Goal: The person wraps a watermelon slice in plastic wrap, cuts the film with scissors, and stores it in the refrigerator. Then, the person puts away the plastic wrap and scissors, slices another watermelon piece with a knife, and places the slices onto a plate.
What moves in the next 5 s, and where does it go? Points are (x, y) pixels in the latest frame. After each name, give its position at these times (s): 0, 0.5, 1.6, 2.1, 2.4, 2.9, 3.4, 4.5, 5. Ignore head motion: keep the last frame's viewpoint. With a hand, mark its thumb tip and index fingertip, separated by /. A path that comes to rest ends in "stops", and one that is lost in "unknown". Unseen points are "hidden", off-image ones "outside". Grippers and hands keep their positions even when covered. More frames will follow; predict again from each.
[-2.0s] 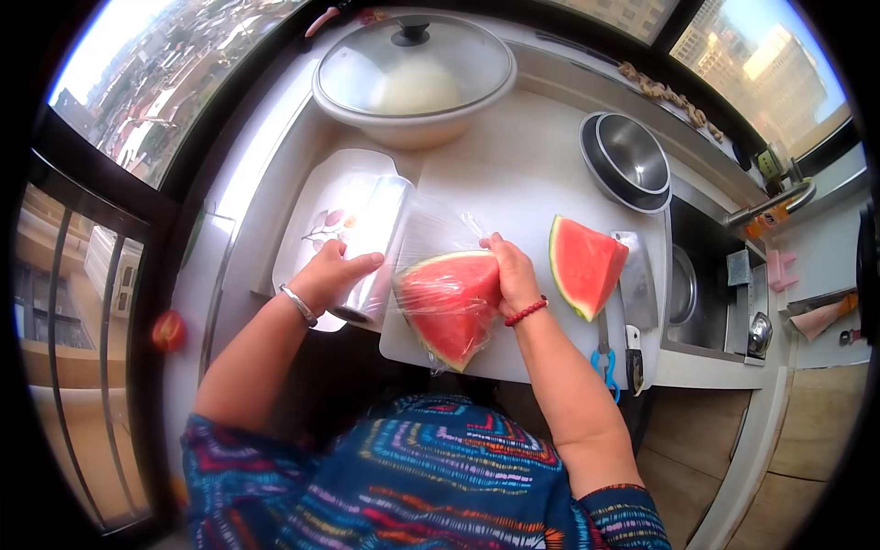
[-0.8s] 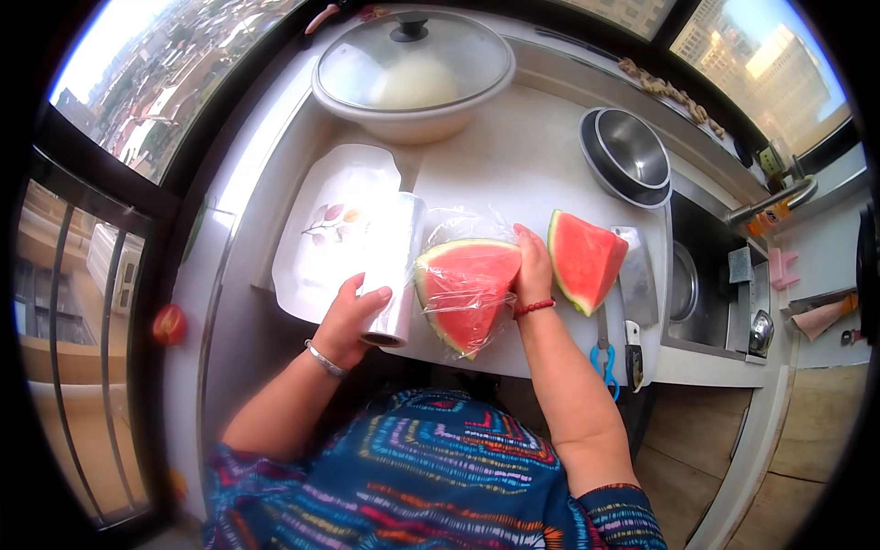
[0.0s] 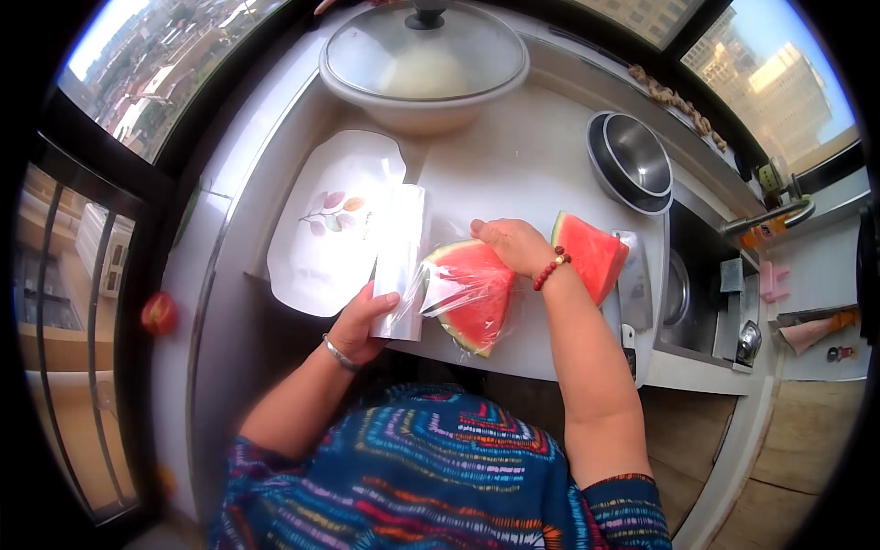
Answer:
roll of plastic wrap: (400, 261) (404, 265) (422, 227) stops
left hand: (391, 293)/(407, 276) (389, 279)/(411, 280) (402, 230)/(419, 236) (403, 230)/(420, 237) (402, 230)/(422, 237) (403, 230)/(420, 237) (403, 229)/(423, 236) stops
right hand: (473, 222)/(477, 237) (478, 245)/(491, 250) (491, 351)/(501, 346) (486, 336)/(487, 332) (489, 352)/(493, 348) (478, 346)/(476, 344) (484, 365)/(479, 361) (469, 368)/(465, 367) (461, 349)/(462, 348)

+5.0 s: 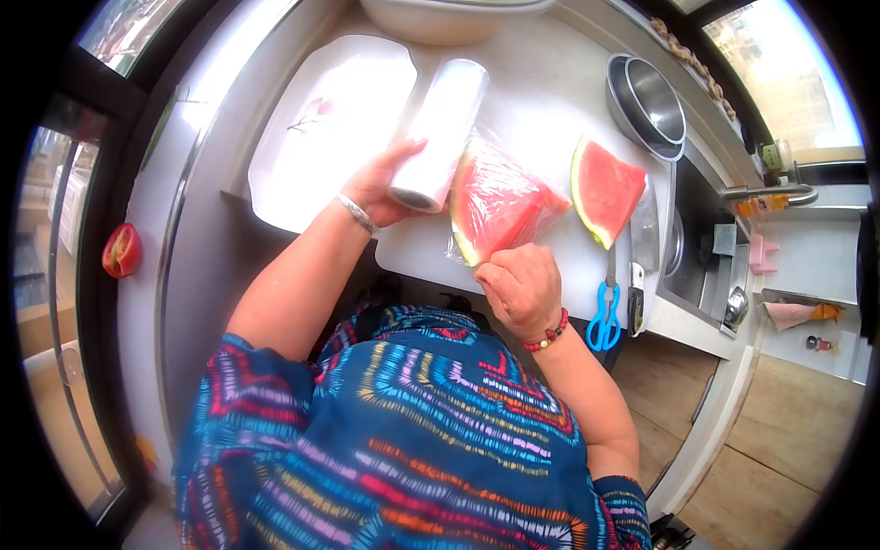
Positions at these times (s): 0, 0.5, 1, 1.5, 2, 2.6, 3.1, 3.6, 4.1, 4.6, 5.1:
watermelon wedge in cling film: (499, 203) (503, 199) (514, 204) (495, 207) (519, 208) (528, 194) stops
roll of plastic wrap: (440, 135) (440, 136) (444, 133) (444, 139) (442, 149) (436, 149) (396, 140) (398, 152) (385, 151) (379, 162) (383, 160)
blue-handled scissors: (608, 291) (608, 291) (608, 291) (608, 291) (608, 291) (607, 285) (606, 290) (608, 335) (476, 305) (464, 279) (457, 274)
left hand: (427, 137)/(445, 148) (428, 136)/(448, 147) (423, 135)/(446, 148) (430, 146)/(438, 149) (432, 161)/(440, 158) (421, 155)/(434, 161) (384, 154)/(396, 153) (395, 175)/(401, 172) (391, 183)/(376, 167) (383, 187)/(372, 180) (392, 189)/(371, 181)
right hand: (484, 273)/(488, 272) (458, 282)/(451, 269) (519, 292)/(522, 269) (513, 249)/(512, 247) (525, 276)/(515, 297) (599, 312)/(613, 300) (601, 333)/(625, 303) (588, 370)/(614, 330) (494, 360)/(476, 318) (504, 322)/(453, 307) (466, 318)/(453, 299)

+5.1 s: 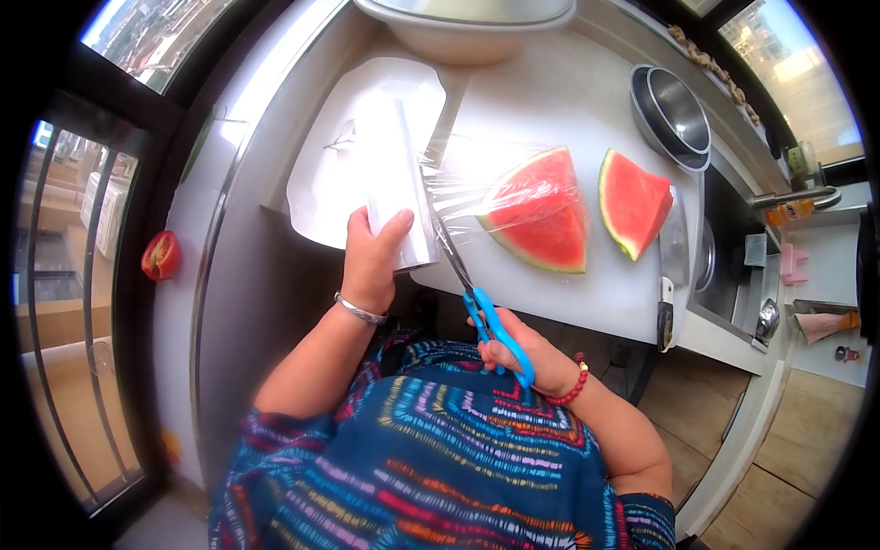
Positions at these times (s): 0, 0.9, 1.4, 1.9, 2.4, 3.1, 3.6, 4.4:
roll of plastic wrap: (397, 184) (405, 189) (416, 201) (413, 207) (415, 217) (433, 116) (513, 90) (520, 93)
blue-handled scissors: (476, 298) (470, 276) (473, 242) (470, 217) (471, 200) (502, 310) (628, 333) (599, 274)
left hand: (406, 214)/(388, 205) (417, 222)/(396, 208) (432, 238)/(412, 219) (422, 244)/(412, 220) (424, 268)/(417, 229) (441, 165)/(412, 118) (506, 112)/(492, 74) (539, 98)/(515, 60)
right hand: (480, 345)/(471, 324) (475, 317)/(467, 309) (481, 272)/(465, 285) (482, 241)/(461, 262) (483, 220)/(452, 238) (518, 366)/(512, 322) (612, 379)/(637, 350) (591, 303)/(612, 270)

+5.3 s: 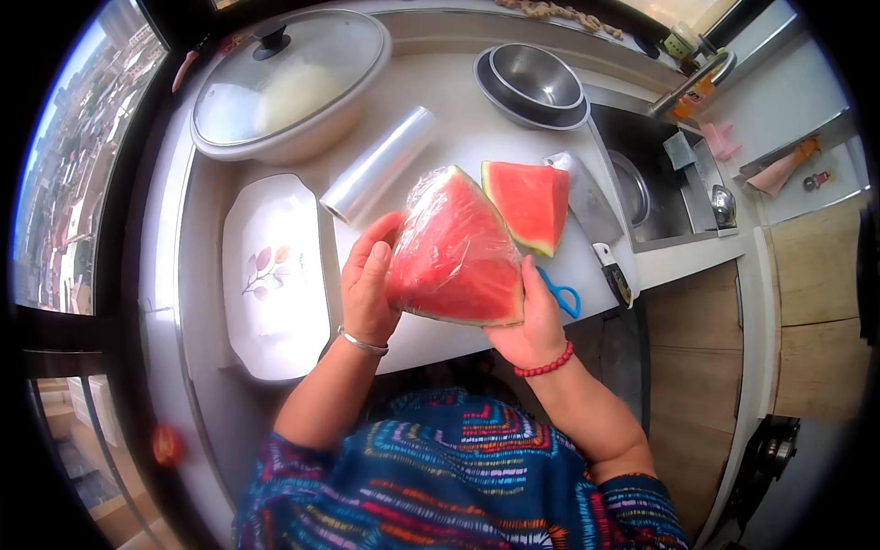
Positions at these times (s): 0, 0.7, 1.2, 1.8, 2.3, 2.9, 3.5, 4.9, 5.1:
watermelon wedge in cling film: (454, 256) (709, 388) (709, 459) (712, 473) outside outside outside hidden hidden
left hand: (383, 245)/(395, 218) (696, 346)/(698, 350) (736, 421)/(733, 425) (728, 460)/(725, 459) outside outside outside unknown
right hand: (532, 255)/(488, 240) (715, 415)/(699, 373) (702, 483)/(702, 451) (699, 506)/(708, 478) outside outside outside unknown

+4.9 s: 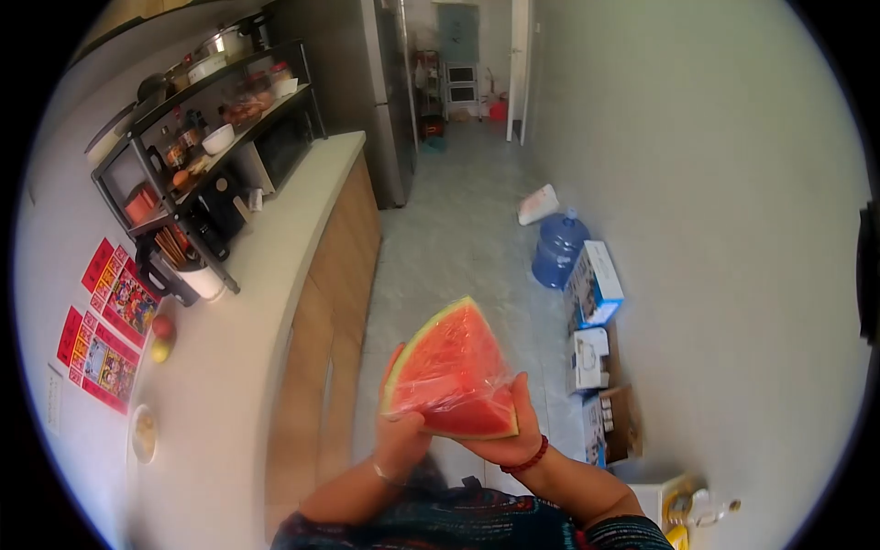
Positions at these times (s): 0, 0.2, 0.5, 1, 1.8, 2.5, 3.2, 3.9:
watermelon wedge in cling film: (451, 374) (429, 255) (461, 174) (464, 100) (462, 79) (461, 69) (453, 61) (443, 68)
right-hinged gray refrigerator door: (399, 62) (399, 62) (399, 62) (399, 62) (399, 62) (399, 62) (391, 47) (408, 33)
left hand: (422, 415)/(405, 347) (411, 276)/(398, 241) (447, 186)/(443, 166) (439, 99)/(448, 107) (442, 74)/(458, 85) (416, 56)/(408, 55) (408, 54)/(403, 59) (401, 65)/(399, 66)
right hand: (528, 371)/(459, 367) (489, 253)/(436, 260) (510, 175)/(464, 182) unknown

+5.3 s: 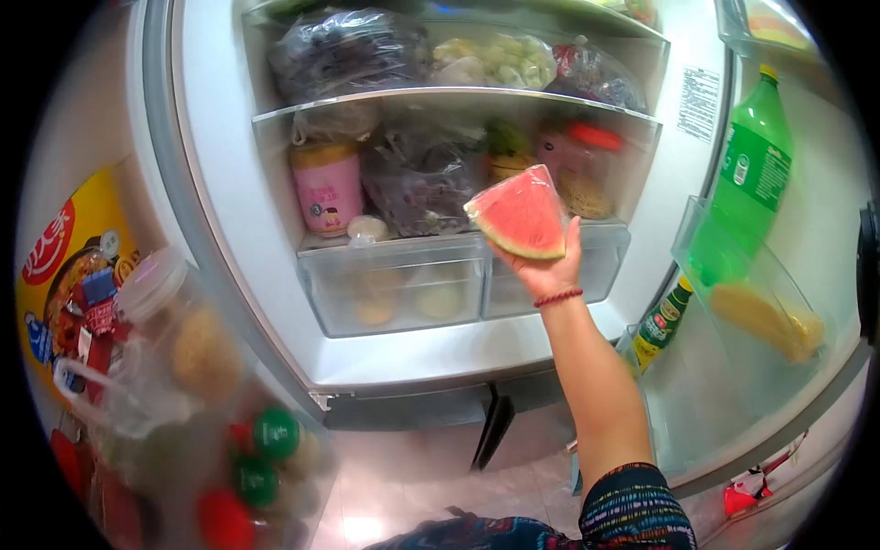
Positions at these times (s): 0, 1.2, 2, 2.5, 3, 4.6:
watermelon wedge in cling film: (523, 213) (516, 187) (529, 194) (529, 194) (529, 194) hidden
right-hinged gray refrigerator door: (756, 275) (756, 275) (756, 275) (756, 275) (770, 274) (744, 369)
left-hinged gray refrigerator door: (124, 344) (109, 378) (124, 354) (130, 367) (248, 285) (367, 254)
left hand: (152, 478)/(153, 468) (149, 461)/(152, 454) (161, 537)/(161, 524) outside/(193, 547) (261, 531)/outside (316, 534)/(332, 527)
right hand: (581, 216)/(528, 198) (541, 178)/(538, 204) (508, 301)/(513, 285) (576, 509)/(573, 509) (674, 493)/(669, 493) (648, 513)/(654, 504)

